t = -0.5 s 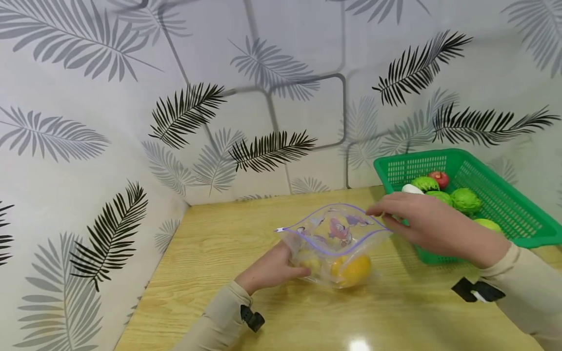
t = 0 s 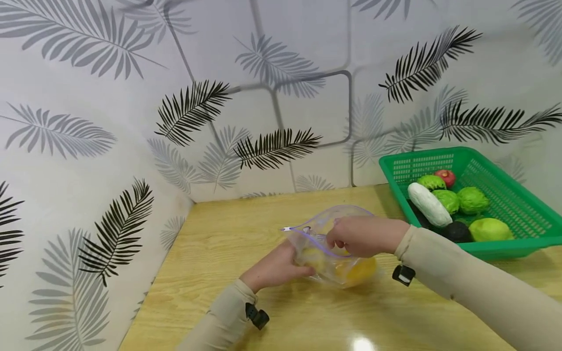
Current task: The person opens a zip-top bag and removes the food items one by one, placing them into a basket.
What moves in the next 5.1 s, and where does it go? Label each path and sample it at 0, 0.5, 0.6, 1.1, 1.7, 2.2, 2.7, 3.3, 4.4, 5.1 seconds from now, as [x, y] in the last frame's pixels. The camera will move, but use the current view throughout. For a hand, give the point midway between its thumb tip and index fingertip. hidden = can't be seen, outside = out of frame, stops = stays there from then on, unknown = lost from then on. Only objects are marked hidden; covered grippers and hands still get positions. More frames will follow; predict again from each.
yellow pumpkin: [356, 269] [356, 270] [356, 269] [340, 257] [328, 225] [367, 187] [440, 206] [442, 219] stops
right hand: [339, 241] [340, 246] [337, 246] [336, 239] [327, 215] [370, 174] [433, 191] [428, 205] [326, 230] [319, 247]

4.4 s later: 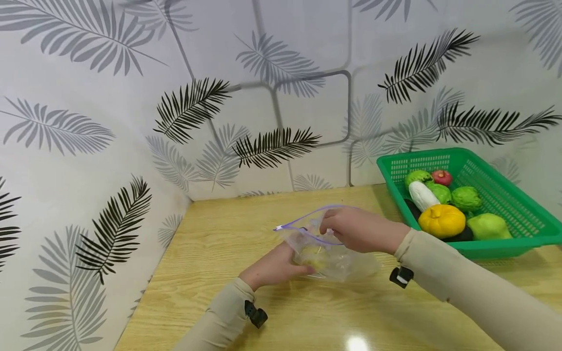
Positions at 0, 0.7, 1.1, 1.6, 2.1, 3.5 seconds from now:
clear zip-top bag: [334, 248] [333, 256] [335, 253] [339, 253] [341, 252] [344, 229]
yellowish potato: [313, 258] [316, 256] [329, 249] [363, 221] [451, 190] hidden
right hand: [325, 228] [318, 245] [321, 244] [361, 216] [440, 189] unknown

